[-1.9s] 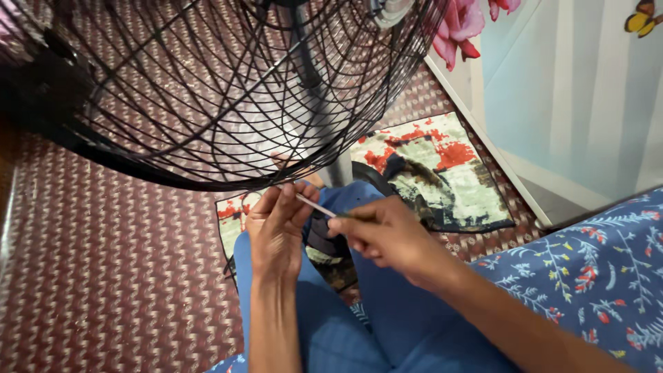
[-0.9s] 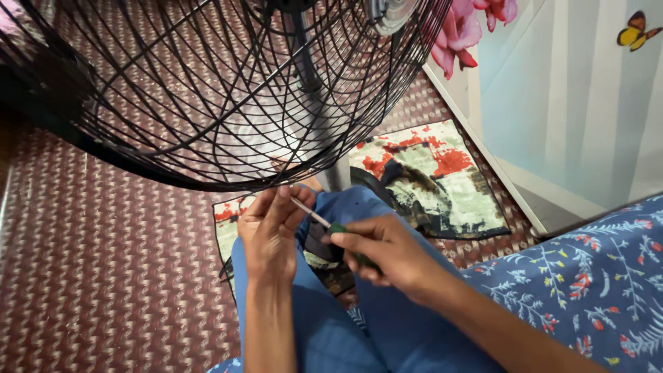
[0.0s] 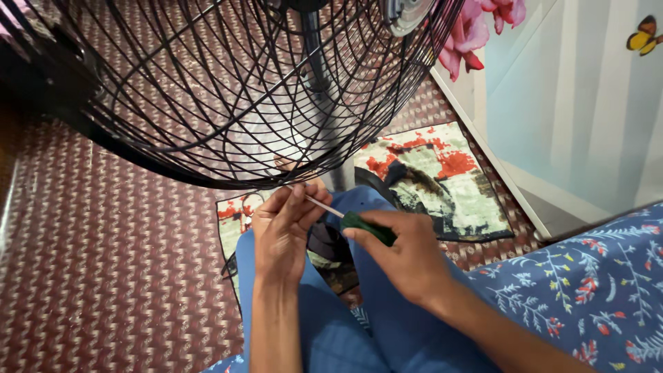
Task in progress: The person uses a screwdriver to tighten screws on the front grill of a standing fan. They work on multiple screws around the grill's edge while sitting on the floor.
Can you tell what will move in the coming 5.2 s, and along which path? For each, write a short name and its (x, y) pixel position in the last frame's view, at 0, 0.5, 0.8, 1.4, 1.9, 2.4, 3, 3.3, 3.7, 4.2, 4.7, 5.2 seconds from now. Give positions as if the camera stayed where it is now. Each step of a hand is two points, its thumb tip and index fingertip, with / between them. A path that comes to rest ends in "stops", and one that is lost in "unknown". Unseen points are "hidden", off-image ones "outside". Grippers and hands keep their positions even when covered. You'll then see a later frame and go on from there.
green-handled screwdriver: (349, 220) (347, 223) (344, 226) (343, 230) (345, 223) (344, 227) (342, 231) (338, 232) (342, 231) (341, 236) (335, 238) (360, 225)
left hand: (296, 190)/(302, 193) (295, 191)/(302, 196) (292, 190)/(298, 194) (291, 191)/(299, 191) (289, 191)/(296, 189) (290, 191)/(296, 189) (298, 195)/(306, 192) (297, 197)/(306, 194) (303, 201)/(311, 202) (298, 201)/(309, 198) (294, 211)/(298, 209) (293, 193)/(283, 189)
right hand: (347, 231)/(353, 217) (346, 238)/(350, 217) (351, 220)/(338, 235) (340, 245)/(344, 234) (338, 233)/(342, 213) (346, 244)/(343, 224) (352, 231)/(337, 234) (348, 235)/(329, 242) (337, 245)/(336, 230) (349, 224)/(329, 239) (334, 256)/(335, 239) (357, 240)/(360, 225)

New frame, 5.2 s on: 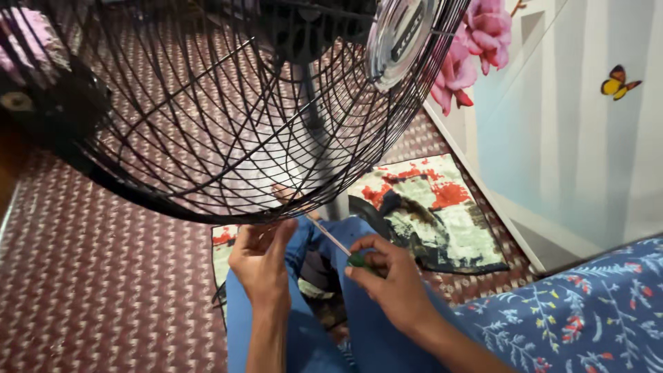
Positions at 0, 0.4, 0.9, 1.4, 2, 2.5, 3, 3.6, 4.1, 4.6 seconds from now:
left hand: (288, 224)/(278, 220) (267, 222)/(261, 217) (270, 223)/(262, 214) (267, 226)/(261, 218) (266, 226)/(261, 218) (266, 227)/(261, 217) (268, 226)/(263, 216) (268, 224)/(263, 215) (277, 229)/(268, 219) (278, 229)/(268, 219)
right hand: (349, 272)/(352, 257) (345, 274)/(350, 261) (342, 274)/(345, 253) (342, 272)/(343, 252) (357, 263)/(355, 245) stops

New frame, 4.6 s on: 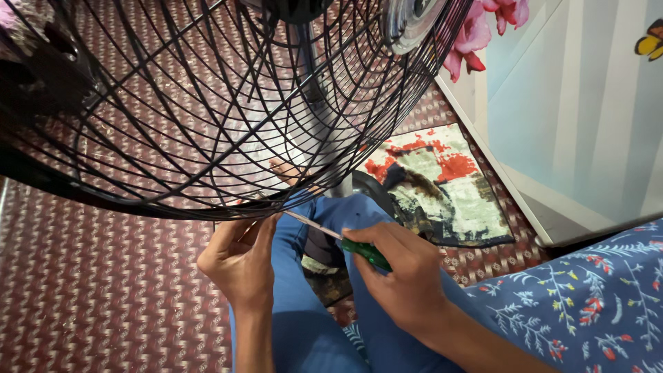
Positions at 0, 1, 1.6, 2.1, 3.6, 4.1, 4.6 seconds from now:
green-handled screwdriver: (344, 242) (332, 262) (337, 246) (334, 247) (333, 259) (333, 255) (305, 250)
left hand: (272, 215)/(260, 204) (273, 216)/(259, 202) (270, 210)/(269, 211) (292, 224)/(309, 206) (300, 224)/(296, 223) (287, 223)/(298, 212) (247, 225)/(253, 220)
right hand: (357, 251)/(351, 232) (340, 251)/(321, 271) (338, 269)/(351, 229) (348, 244)/(338, 258) (332, 278)/(336, 259) (354, 245)/(331, 264) (330, 276)/(324, 268)

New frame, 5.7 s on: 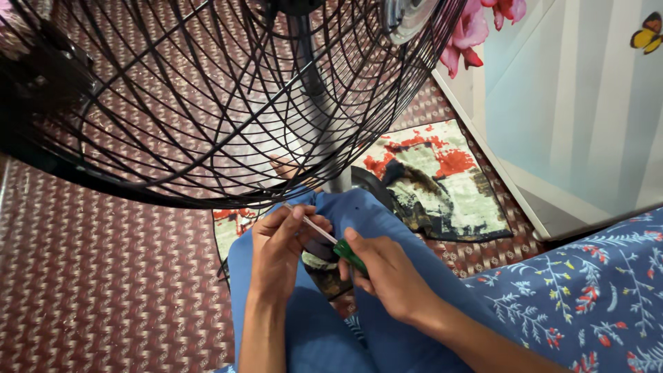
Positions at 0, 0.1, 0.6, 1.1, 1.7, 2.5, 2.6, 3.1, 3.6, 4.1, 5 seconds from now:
green-handled screwdriver: (339, 246) (339, 246) (337, 246) (310, 235) (330, 254) (334, 251) (333, 251) (338, 238) (327, 243) (333, 244) (335, 236)
left hand: (297, 213)/(310, 212) (297, 213)/(311, 212) (297, 209)/(308, 211) (253, 213)/(262, 212) (293, 214)/(301, 220) (298, 212)/(305, 219) (296, 211)/(304, 219) (283, 204)/(289, 203) (262, 207)/(257, 194) (271, 204)/(266, 190) (281, 206)/(266, 191)
right hand: (352, 233)/(351, 284) (351, 233)/(350, 283) (349, 235)/(344, 281) (333, 252)/(338, 236) (330, 265)/(336, 286) (328, 261)/(338, 285) (328, 264)/(339, 280) (335, 250)/(351, 265) (337, 242)/(314, 268) (343, 243)/(324, 270) (338, 239)/(337, 253)

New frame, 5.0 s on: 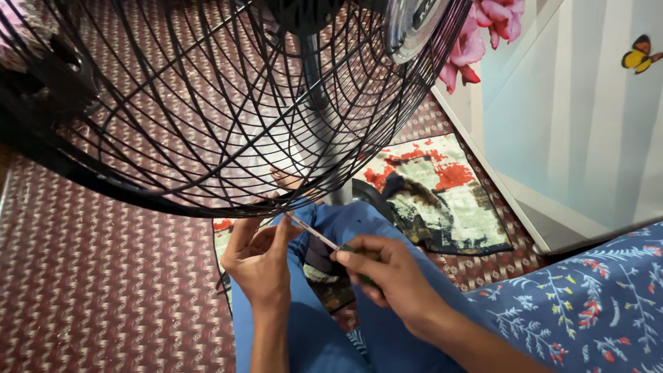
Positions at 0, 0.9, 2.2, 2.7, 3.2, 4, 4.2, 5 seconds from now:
left hand: (285, 220)/(271, 204) (279, 221)/(256, 189) (271, 218)/(265, 208) (270, 217)/(267, 202) (268, 217)/(268, 200) (270, 222)/(271, 211) (268, 222)/(271, 213) (276, 225)/(271, 216)
right hand: (342, 252)/(340, 266) (330, 271)/(322, 259) (353, 258)/(330, 247) (348, 263)/(329, 248) (340, 268)/(340, 266) (338, 267)/(340, 262) (337, 267)/(339, 260) (335, 262)/(329, 259)

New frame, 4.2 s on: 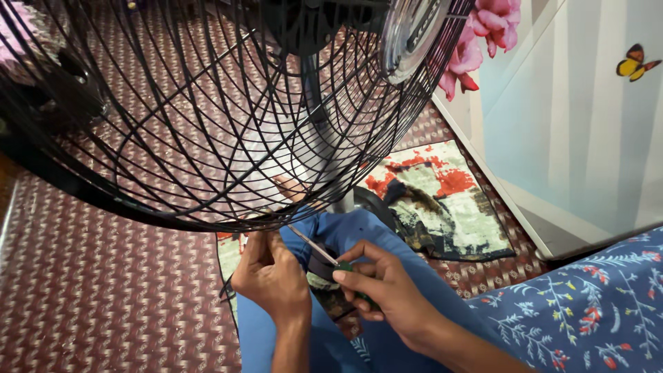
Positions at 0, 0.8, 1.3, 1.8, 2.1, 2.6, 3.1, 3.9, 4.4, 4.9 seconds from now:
green-handled screwdriver: (338, 265) (342, 264) (343, 261) (336, 271) (344, 269) (340, 269) (462, 227) outside outside outside
left hand: (271, 231)/(273, 222) (279, 234)/(274, 225) (299, 239)/(313, 226) (292, 233)/(296, 235) (302, 238)/(312, 241) (298, 242)/(310, 247) (468, 171)/(483, 159) outside outside unknown
right hand: (340, 275)/(341, 268) (338, 271)/(331, 268) (356, 248)/(345, 255) (343, 263)/(318, 278) (337, 284)/(329, 277) (328, 281)/(334, 257) (448, 245)/(434, 214) outside unknown

